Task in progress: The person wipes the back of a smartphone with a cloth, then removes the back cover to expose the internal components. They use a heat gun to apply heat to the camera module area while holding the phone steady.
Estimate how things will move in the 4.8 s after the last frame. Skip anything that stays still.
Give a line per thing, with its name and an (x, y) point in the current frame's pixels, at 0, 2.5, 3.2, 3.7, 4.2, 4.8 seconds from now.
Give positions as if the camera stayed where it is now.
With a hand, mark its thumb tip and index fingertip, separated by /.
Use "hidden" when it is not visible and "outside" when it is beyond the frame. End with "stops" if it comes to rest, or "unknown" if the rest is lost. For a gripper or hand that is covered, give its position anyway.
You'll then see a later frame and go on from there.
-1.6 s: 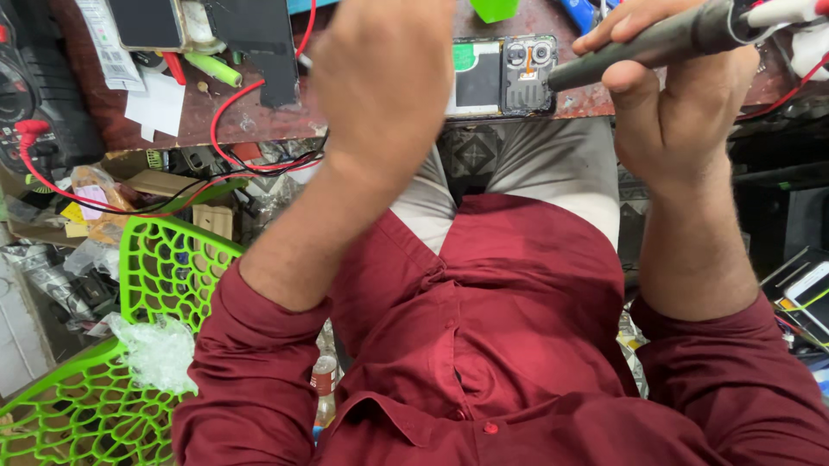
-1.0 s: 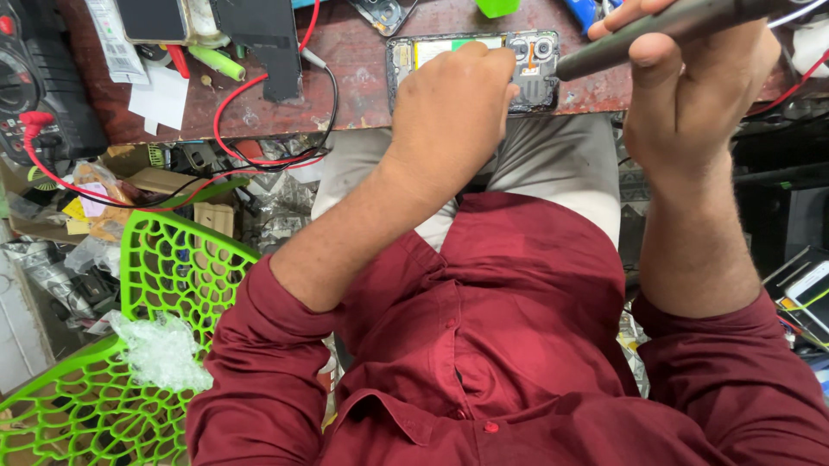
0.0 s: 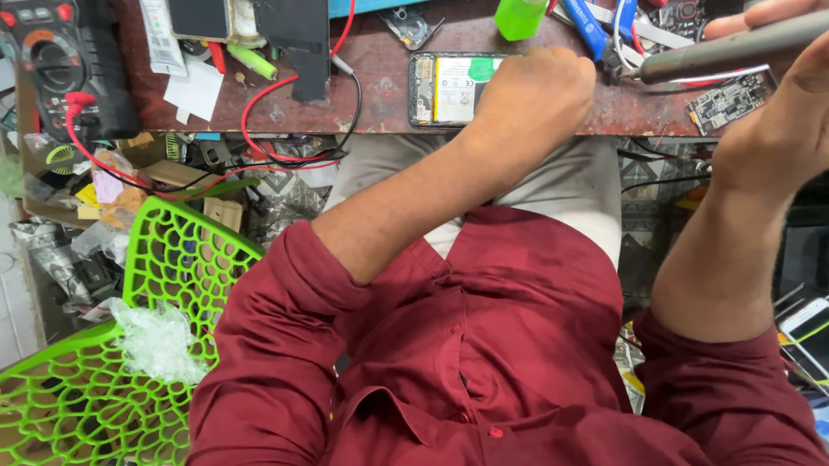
dark gray electric screwdriver: (751, 49) (696, 68) (676, 107) (685, 102) (689, 101) (688, 115)
right hand: outside/(757, 46) (699, 94)/(705, 36) (693, 136)/(688, 73) (692, 129)/(696, 70) (706, 129)/(707, 66) (678, 153)/(686, 85)

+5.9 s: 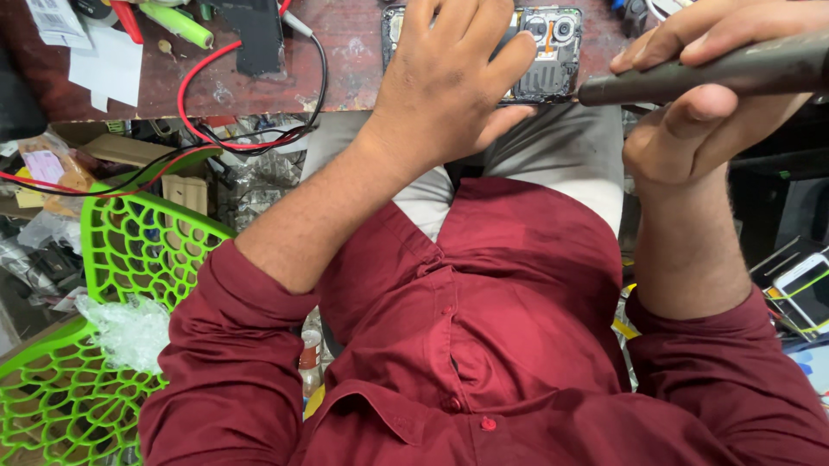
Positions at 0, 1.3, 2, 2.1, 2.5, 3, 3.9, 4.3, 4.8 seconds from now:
dark gray electric screwdriver: (725, 75) (723, 78) (715, 59) (710, 45) (736, 31) (711, 48) (626, 87) (620, 92) (550, 44)
opened smartphone with exposed battery: (482, 56) (483, 55) (481, 55) (481, 53) (472, 56) (491, 55) (527, 50) stops
left hand: (517, 117)/(510, 54) (519, 114)/(511, 54) (517, 109)/(510, 51) (518, 112)/(511, 51) (459, 137)/(502, 32) (431, 111)/(456, 30) (456, 118)/(449, 55) (456, 122)/(448, 57) (455, 118)/(460, 45)
right hand: (705, 125)/(712, 38) (697, 120)/(712, 36) (701, 99)/(696, 27) (735, 76)/(707, 20) outside/(751, 18) (795, 74)/(745, 15) (606, 135)/(618, 52) (590, 140)/(607, 57) (507, 97)/(522, 53)

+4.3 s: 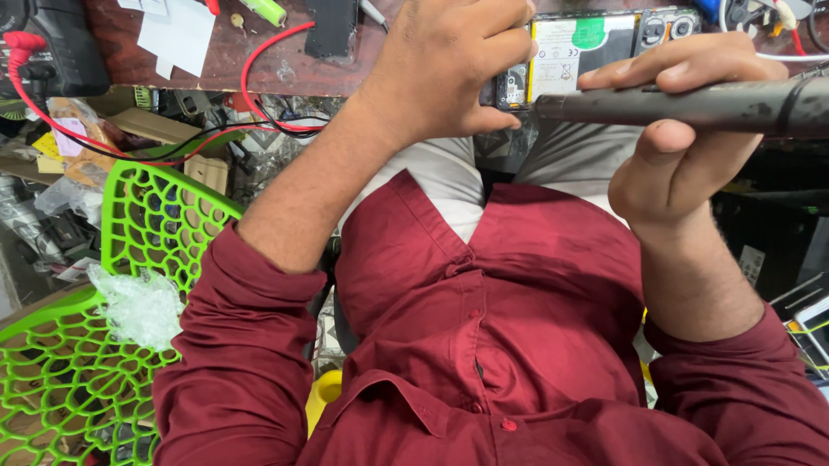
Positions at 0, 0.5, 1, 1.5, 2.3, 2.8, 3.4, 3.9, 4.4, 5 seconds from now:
dark gray electric screwdriver: (693, 106) (630, 53) (627, 58) (689, 65) (650, 28) (637, 21) (644, 20) (649, 18) (717, 34) (672, 39)
left hand: (502, 125)/(507, 60) (501, 121)/(521, 49) (507, 121)/(500, 83) (519, 106)/(514, 94) (499, 82)/(510, 67) (519, 79)/(503, 68) (521, 70)/(520, 52) (529, 66)/(519, 60) (526, 66)/(528, 49) (504, 60)/(515, 43)
right hand: (659, 150)/(678, 72) (582, 100)/(596, 59) (584, 99)/(598, 44) (735, 99)/(725, 22) (641, 70)/(636, 10) (625, 66)/(625, 5) (629, 52)/(634, 1) (667, 48)/outside (784, 71)/(747, 5) (688, 62)/outside

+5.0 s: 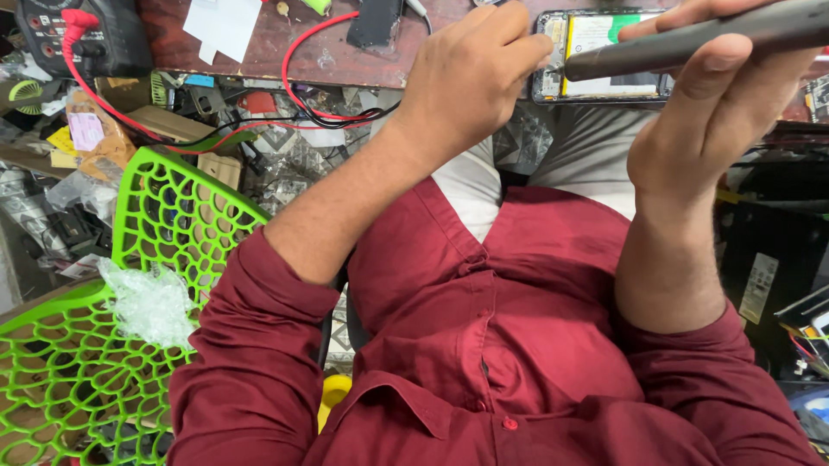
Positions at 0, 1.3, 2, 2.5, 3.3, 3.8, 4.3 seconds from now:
dark gray electric screwdriver: (706, 40) (663, 63) (689, 29) (727, 34) (709, 8) (711, 3) (723, 0)
left hand: (532, 63)/(545, 46) (528, 66)/(541, 52) (537, 76)/(535, 66) (547, 67)/(546, 56) (536, 54)/(531, 50) unknown
right hand: (723, 60)/outside (597, 92)/(625, 46) (662, 54)/(678, 13) (803, 55)/(765, 6) (669, 31)/(690, 1) (656, 24)/outside (677, 13)/outside

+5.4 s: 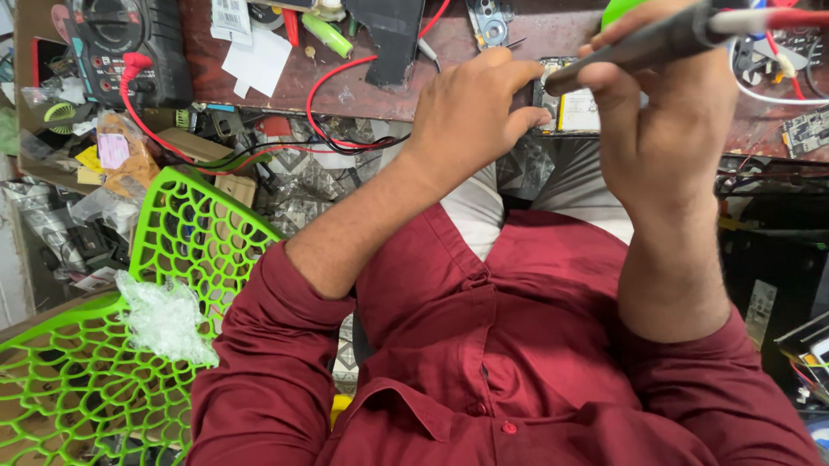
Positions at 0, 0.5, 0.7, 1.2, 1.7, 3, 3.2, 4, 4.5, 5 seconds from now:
dark gray electric screwdriver: (637, 50) (645, 43) (647, 43) (714, 68) (696, 58) (693, 53) (699, 47) (686, 38) (686, 39) (602, 40)
left hand: (546, 120)/(540, 71) (548, 119)/(542, 67) (548, 117)/(542, 66) (545, 92)/(536, 85) (540, 91)/(540, 82) (540, 83)/(536, 78) (541, 82)/(540, 74) (548, 82)/(545, 76) stops
right hand: (601, 70)/(624, 46) (606, 73)/(627, 34) (610, 68)/(633, 32) (719, 93)/(727, 38) (667, 73)/(688, 38) (669, 82)/(699, 35) (678, 63)/(709, 25) (678, 51)/(706, 19) (683, 61)/(712, 8) (655, 12)/(634, 43)

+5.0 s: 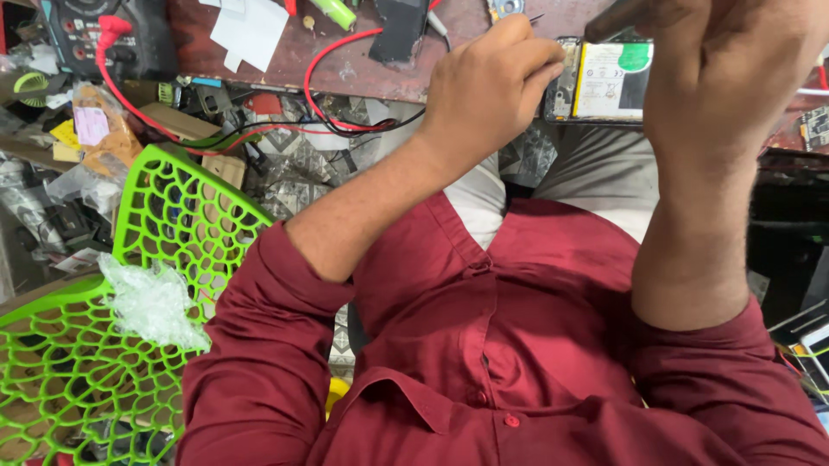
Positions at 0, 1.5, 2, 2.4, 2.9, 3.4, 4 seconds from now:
dark gray electric screwdriver: (628, 13) (796, 30) outside outside outside outside hidden
metal tweezers: hidden hidden hidden hidden hidden outside (738, 200)
left hand: (558, 67)/(553, 59) (559, 47)/(562, 33) outside (609, 76)/(570, 77) (678, 152)/(640, 142) (660, 215)/(633, 208) (593, 182)/(595, 149)
right hand: outside/(655, 20) (813, 64)/(793, 18) outside unknown

